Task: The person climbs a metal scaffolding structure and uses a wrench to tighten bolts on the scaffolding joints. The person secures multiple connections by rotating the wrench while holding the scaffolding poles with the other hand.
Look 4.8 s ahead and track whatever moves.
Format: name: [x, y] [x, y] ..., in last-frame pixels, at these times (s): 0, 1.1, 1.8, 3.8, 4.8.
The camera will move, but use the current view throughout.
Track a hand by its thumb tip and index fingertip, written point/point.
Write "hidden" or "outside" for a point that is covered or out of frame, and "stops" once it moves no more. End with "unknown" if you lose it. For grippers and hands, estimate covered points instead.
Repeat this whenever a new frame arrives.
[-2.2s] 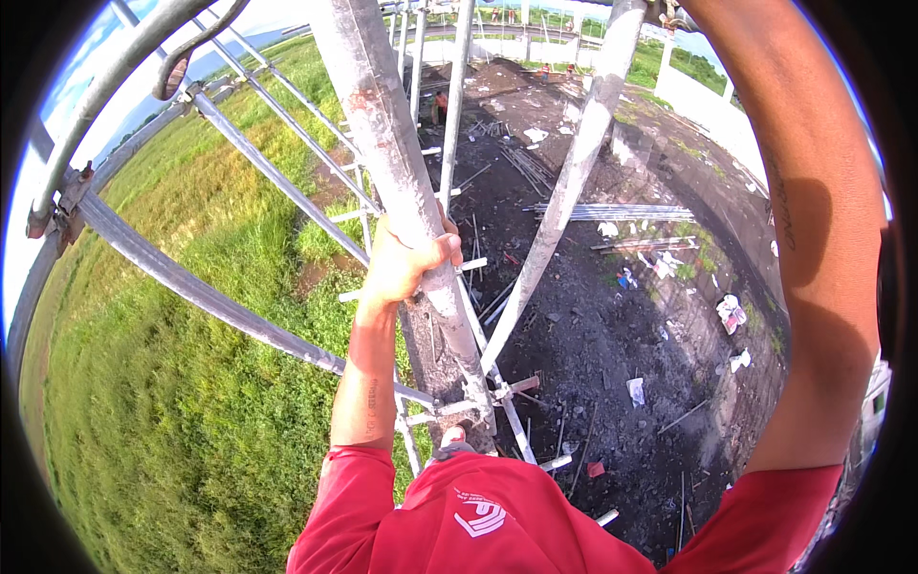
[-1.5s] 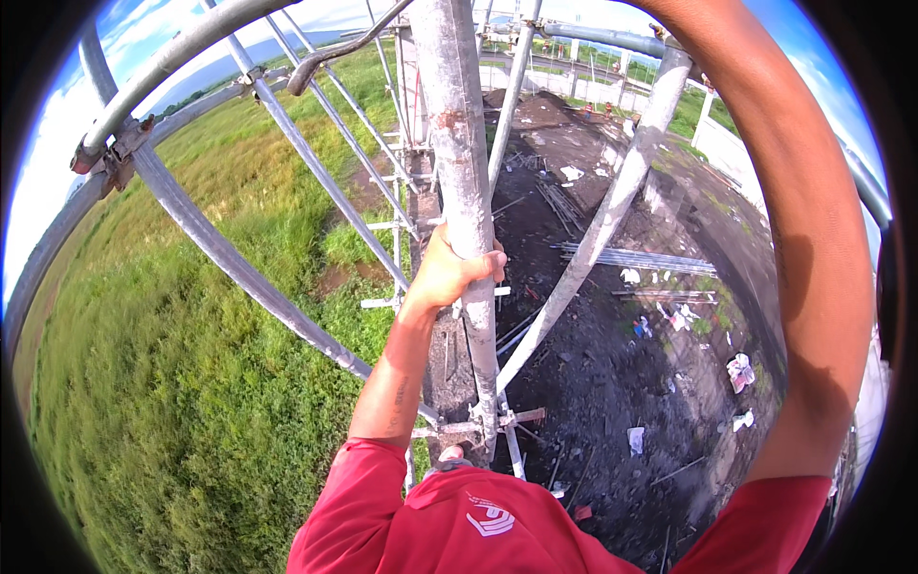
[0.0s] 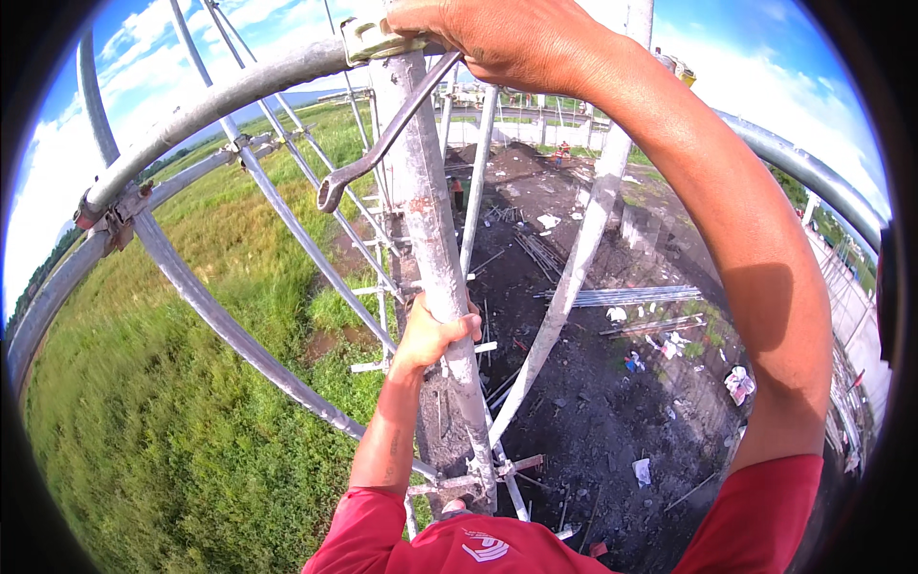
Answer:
metal ring wrench: [399, 123] [452, 32] outside hidden [527, 474]
long cement-stained scaffold pipe: [435, 237] [440, 220] [437, 208] [565, 381] [543, 376]
left hand: [477, 323]/[469, 304] [483, 316]/[474, 316] [483, 317]/[471, 312] [620, 312]/[613, 303] [643, 389]/[645, 336]
right hand: [424, 29]/[396, 20] [461, 90]/[482, 65] [403, 15]/[446, 37] [716, 225]/[681, 210] [517, 479]/[537, 448]

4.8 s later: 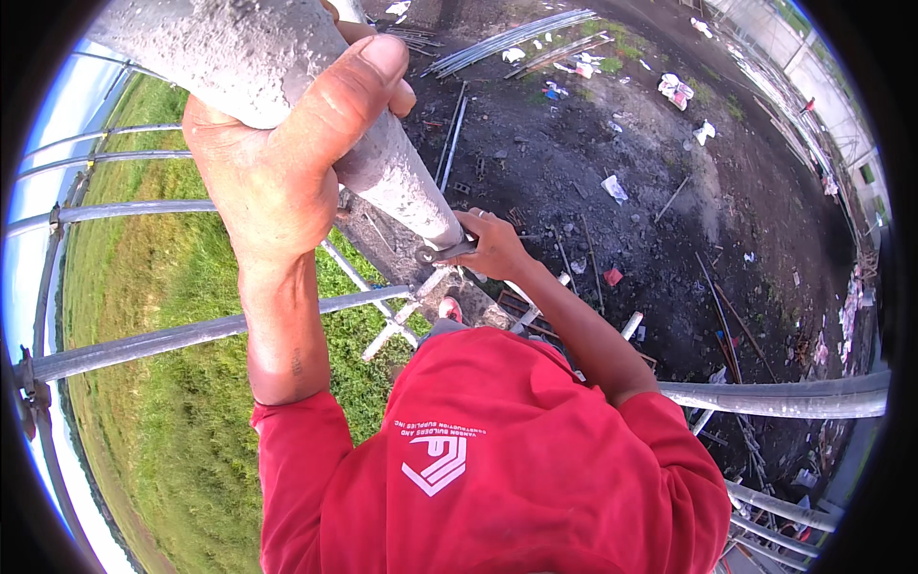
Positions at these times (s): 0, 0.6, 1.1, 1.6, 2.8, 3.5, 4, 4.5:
metal ring wrench: [458, 250] hidden hidden [475, 122] hidden outside [615, 206] hidden
long cement-stained scaffold pipe: [359, 143] hidden hidden hidden [571, 84] [624, 69] [618, 73] [682, 133]
left hand: [379, 68]/[343, 3] [389, 114]/[370, 114] [461, 50]/[442, 47] outside [630, 36]/[607, 3] outside [646, 76]/[627, 33] [602, 224]/[599, 198]
right hand: [452, 260]/[450, 216] [444, 250]/[447, 225] [460, 226]/[470, 204] [456, 126]/[483, 113] unknown

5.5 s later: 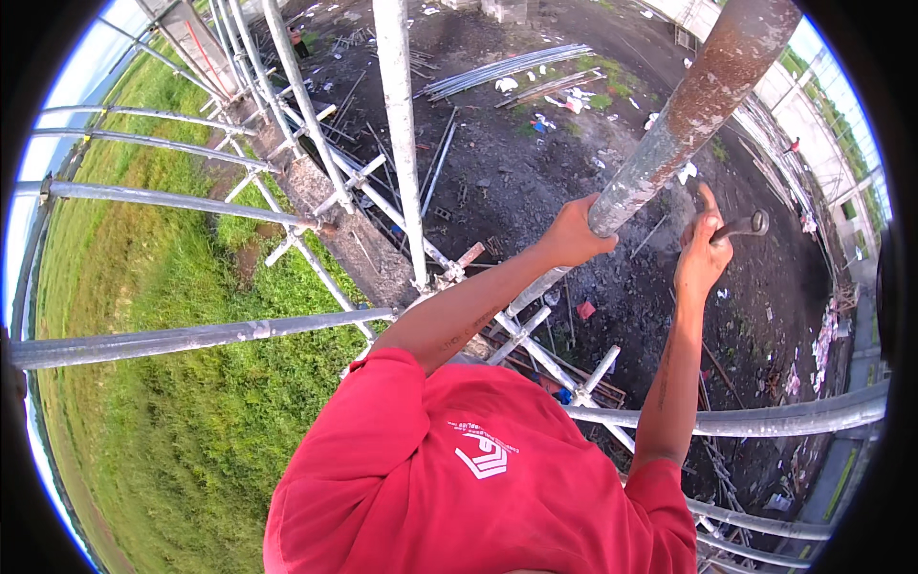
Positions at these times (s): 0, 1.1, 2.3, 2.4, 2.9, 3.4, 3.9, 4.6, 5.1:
metal ring wrench: [726, 231] [664, 280] [617, 215] [603, 189] [548, 237] hidden hidden hidden hidden
long cement-stained scaffold pipe: [624, 198] [595, 210] [573, 241] [564, 225] [500, 232] [500, 232] hidden hidden hidden
left hand: [615, 239]/[612, 211] [615, 226]/[612, 205] [569, 271]/[565, 250] [559, 257]/[555, 234] [429, 337]/[415, 327] [433, 264]/[426, 261] [410, 550]/[446, 469] unknown
right hand: [706, 212]/[697, 193] [649, 268]/[646, 264] [582, 206]/[601, 204] [568, 190]/[586, 187] [541, 229]/[542, 235] [575, 387]/[581, 393] [571, 335]/[574, 347] stops

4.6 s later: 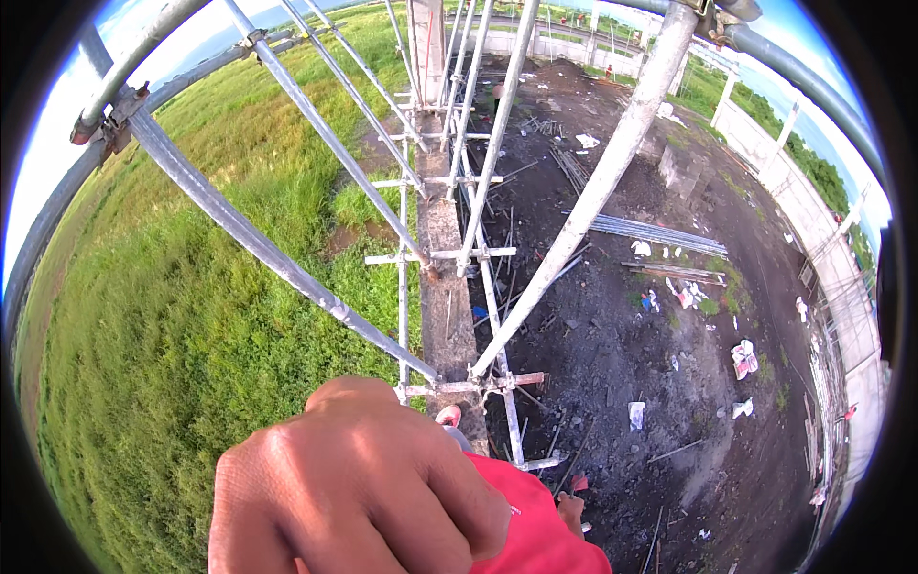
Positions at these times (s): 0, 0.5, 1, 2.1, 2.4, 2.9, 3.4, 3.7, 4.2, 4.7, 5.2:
metal ring wrench: hidden hidden hidden hidden hidden hidden hidden hidden hidden [536, 480] [509, 350]
left hand: outside [339, 510]/[416, 442] [474, 328]/[510, 259] unknown
right hand: [560, 492]/[560, 502] [563, 487]/[562, 498] [556, 498]/[555, 509] [542, 517]/[539, 525] [548, 510]/[547, 518] [543, 496]/[544, 504] [542, 497]/[540, 503] [540, 510]/[534, 518] [547, 497]/[541, 507] [536, 478]/[538, 490] [500, 353]/[505, 364]

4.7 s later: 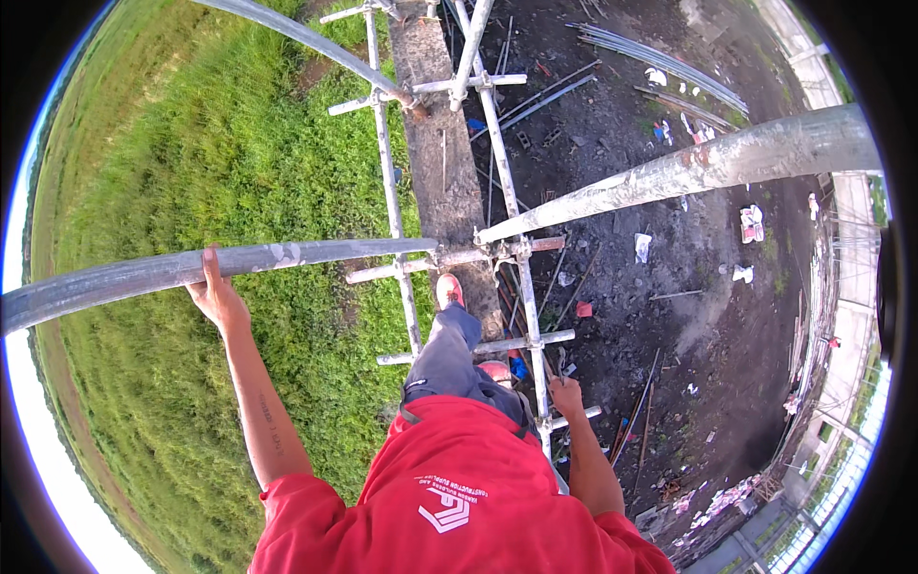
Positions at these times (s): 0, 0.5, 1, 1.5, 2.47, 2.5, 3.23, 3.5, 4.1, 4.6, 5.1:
metal ring wrench: [554, 377] [529, 239] [518, 114] outside hidden hidden hidden outside outside outside outside
left hand: [203, 251]/[192, 252] [221, 268]/[225, 265] [232, 272]/[226, 269] [233, 314]/[238, 319] [292, 130]/[281, 141] [278, 112]/[266, 126] [231, 31]/[231, 38] [231, 33]/[230, 39] [229, 43]/[228, 51] [233, 86]/[237, 91] [234, 88]/[241, 93]
right hand: [554, 376]/[555, 387] [519, 244]/[524, 254] [499, 95]/[492, 112] outside outside outside outside outside outside outside unknown

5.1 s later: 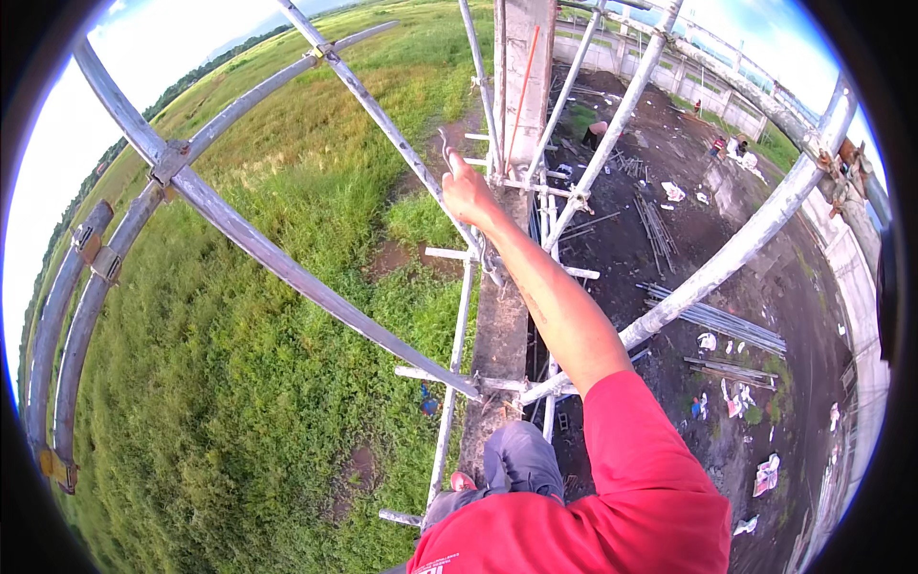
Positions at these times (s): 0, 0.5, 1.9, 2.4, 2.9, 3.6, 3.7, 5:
metal ring wrench: [462, 194] [604, 134] [651, 112] [660, 128] [670, 131] [617, 107] [587, 104] [414, 80]
left hand: outside [301, 573]/outside [426, 300]/[423, 309] [458, 167]/[462, 179] [523, 53]/[552, 59] [534, 117]/[530, 121] [557, 124]/[553, 121] [422, 77]/[426, 82]
right hand: [449, 186]/[457, 154] [596, 115]/[592, 111] [636, 105]/[659, 111] [643, 112]/[660, 122] [651, 117]/[676, 131] [618, 95]/[615, 103] [583, 93]/[577, 102] [472, 25]/[476, 25]

